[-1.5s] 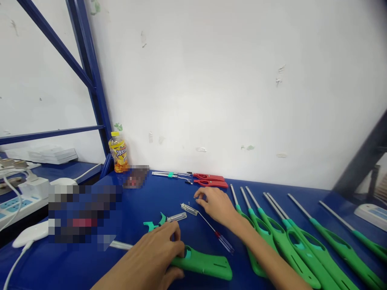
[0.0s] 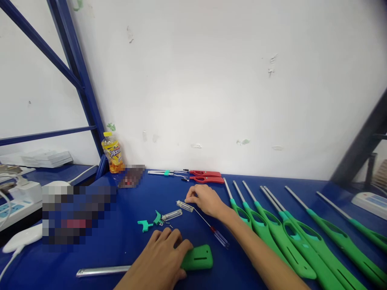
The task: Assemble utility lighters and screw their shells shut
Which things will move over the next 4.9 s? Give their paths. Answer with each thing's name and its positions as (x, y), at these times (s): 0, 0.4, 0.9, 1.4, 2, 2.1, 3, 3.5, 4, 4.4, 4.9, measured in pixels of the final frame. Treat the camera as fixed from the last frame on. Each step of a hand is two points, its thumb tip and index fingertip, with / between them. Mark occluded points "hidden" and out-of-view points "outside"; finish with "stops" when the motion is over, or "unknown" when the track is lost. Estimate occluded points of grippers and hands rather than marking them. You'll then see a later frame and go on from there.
green utility lighter: (192, 259) (185, 250) (184, 249) stops
tiny metal screw: hidden hidden (194, 234) (213, 247) hidden hidden hidden (217, 252) hidden hidden hidden
left hand: (172, 270)/(193, 253) (166, 260)/(183, 246) (169, 260)/(183, 248) (169, 258)/(182, 247) (168, 257)/(181, 247) (168, 257)/(181, 248) (170, 256)/(181, 248) stops
right hand: (185, 200)/(187, 194) (188, 204)/(192, 205) (195, 236)/(200, 240) (197, 236)/(201, 238) (211, 248)/(213, 240) (212, 245)/(213, 241) (219, 266)/(212, 247) (216, 261)/(214, 244) (211, 248)/(209, 248) (210, 246)/(209, 240) (206, 234)/(210, 234)

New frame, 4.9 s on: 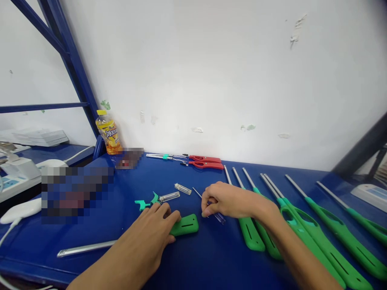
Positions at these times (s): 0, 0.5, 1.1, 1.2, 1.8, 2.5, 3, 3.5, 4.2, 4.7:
small screwdriver with red and purple handle: (212, 209) (212, 209) (212, 209) (212, 209) (212, 209) (212, 209) (212, 209) (212, 209) (212, 206) (202, 184)
left hand: (167, 233)/(177, 226) (168, 234)/(178, 224) (167, 233)/(178, 224) (166, 234)/(178, 225) (167, 234)/(179, 223) (167, 233)/(178, 226) (168, 233)/(179, 224) (168, 232)/(179, 225) (165, 233)/(189, 214) (162, 239)/(193, 220)
right hand: (202, 215)/(206, 216) (192, 208)/(185, 204) (188, 224)/(194, 219) (189, 226)/(194, 221) (186, 230)/(193, 221) (186, 216)/(192, 217) (188, 217)/(194, 217) (189, 222)/(194, 217) (200, 201)/(208, 200) (200, 179)/(198, 182)

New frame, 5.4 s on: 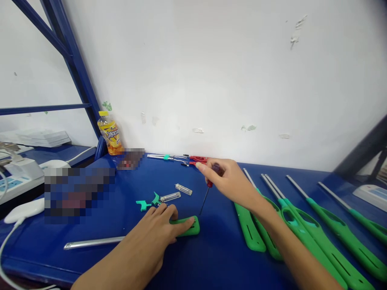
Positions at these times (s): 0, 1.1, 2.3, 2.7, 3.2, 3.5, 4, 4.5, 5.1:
small screwdriver with red and purple handle: (209, 184) (196, 198) (194, 199) (196, 196) (197, 197) stops
left hand: (157, 238)/(196, 225) (159, 238)/(197, 225) (157, 240)/(199, 222) (155, 240)/(197, 223) (154, 240)/(201, 221) (152, 241)/(199, 223) (152, 242)/(199, 224) (151, 243)/(200, 222) (162, 239)/(199, 222)
right hand: (196, 164)/(210, 182) (175, 189)/(196, 198) (179, 182)/(193, 197) (184, 179)/(186, 196) (193, 176)/(189, 190) (192, 189)/(200, 190) (197, 172)/(191, 189) (193, 182)/(195, 186) (195, 179)/(188, 189)

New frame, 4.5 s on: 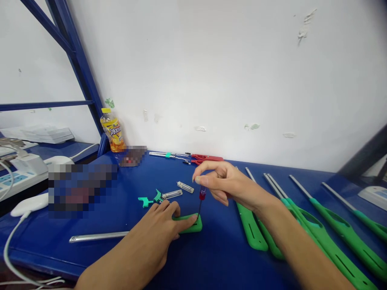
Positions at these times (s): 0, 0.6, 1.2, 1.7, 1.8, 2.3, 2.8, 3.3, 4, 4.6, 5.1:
left hand: (152, 240)/(201, 220) (163, 236)/(200, 220) (166, 230)/(200, 223) (163, 233)/(201, 223) (162, 234)/(201, 223) (166, 232)/(201, 223) (165, 232)/(200, 223) (163, 232)/(202, 219) (162, 232)/(201, 223) (162, 233)/(201, 220) (159, 236)/(202, 217)
right hand: (195, 180)/(196, 184) (196, 176)/(190, 186) (199, 174)/(194, 187) (194, 182)/(189, 182) (196, 180)/(191, 181) (192, 180)/(198, 187) (190, 183)/(198, 184) (189, 182)/(203, 181) (193, 181)/(186, 192) (191, 191)/(200, 190) (198, 172)/(198, 195)

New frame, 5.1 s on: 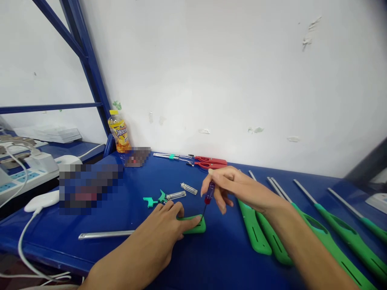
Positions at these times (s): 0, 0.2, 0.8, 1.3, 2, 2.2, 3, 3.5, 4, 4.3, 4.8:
green utility lighter: (188, 226) (188, 226) (188, 225) (188, 224) (186, 224) (181, 230) (202, 213) (189, 200) (194, 200) (195, 199) (197, 199)
small screwdriver with red and purple handle: (207, 201) (207, 199) (206, 200) (207, 197) (211, 191) (216, 199) stops
left hand: (163, 235)/(206, 219) (166, 233)/(205, 222) (166, 234)/(206, 219) (167, 232)/(206, 221) (161, 233)/(198, 218) (167, 225)/(198, 225) (192, 206)/(199, 180) (201, 199)/(199, 190) (210, 199)/(201, 210) (211, 200)/(201, 212) (216, 209)/(207, 203)
right hand: (204, 174)/(203, 197) (202, 177)/(208, 192) (203, 179)/(201, 193) (200, 178)/(208, 188) (204, 210)/(207, 211) (197, 201)/(199, 206) (199, 169)/(208, 188) (195, 173)/(201, 186) (197, 176)/(195, 181) (197, 177)/(196, 181) (205, 157)/(199, 178)

